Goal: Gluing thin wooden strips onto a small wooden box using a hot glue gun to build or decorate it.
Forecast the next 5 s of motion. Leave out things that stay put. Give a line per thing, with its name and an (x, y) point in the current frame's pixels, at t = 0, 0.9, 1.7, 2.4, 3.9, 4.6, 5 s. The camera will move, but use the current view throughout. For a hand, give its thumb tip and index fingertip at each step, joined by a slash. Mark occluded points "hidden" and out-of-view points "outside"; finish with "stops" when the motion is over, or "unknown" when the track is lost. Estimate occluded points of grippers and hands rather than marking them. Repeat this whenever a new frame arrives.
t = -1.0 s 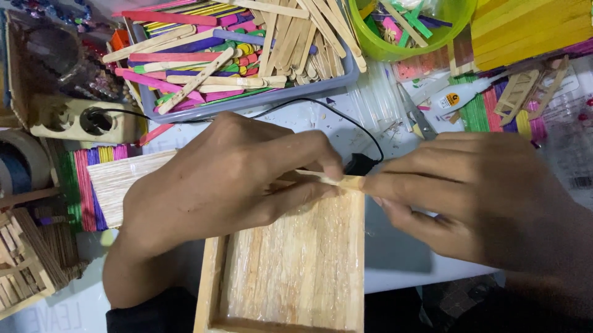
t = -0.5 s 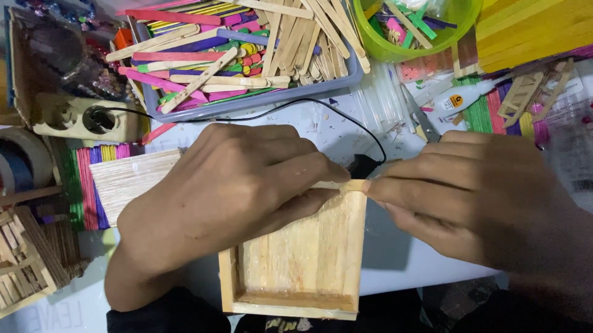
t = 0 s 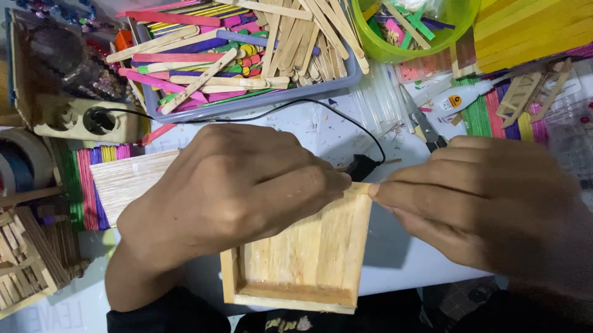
shallow wooden box: (296, 244) (301, 232) (298, 224) (295, 240) (285, 258) stops
left hand: (345, 181)/(318, 182) (327, 168)/(300, 196) (325, 161)/(328, 172) (332, 180)/(339, 179) (334, 185)/(318, 183) (330, 182)/(322, 179) (335, 188)/(322, 176)
right hand: (394, 208)/(378, 192) (390, 202)/(382, 192) (402, 204)/(381, 176) (403, 203)/(385, 181) (397, 210)/(383, 186) stops

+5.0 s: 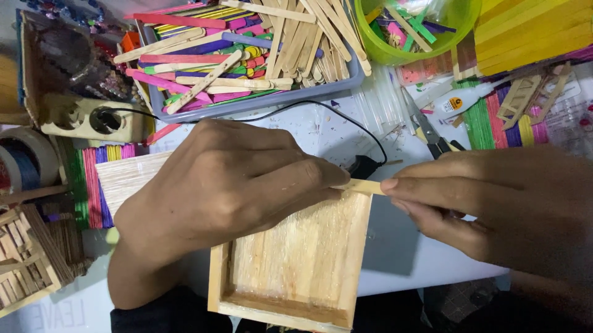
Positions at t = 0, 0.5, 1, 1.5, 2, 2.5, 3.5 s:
left hand: (341, 183)/(327, 173) (339, 183)/(322, 178) (339, 184)/(328, 176) (331, 182)/(329, 179) (330, 192)/(340, 185) (334, 196)/(341, 190) (334, 194)/(331, 194)
right hand: (403, 211)/(387, 183) (410, 214)/(386, 187) (399, 209)/(387, 187) (400, 214)/(386, 186) (403, 217)/(386, 188) (405, 210)/(385, 188) (411, 220)/(374, 200)

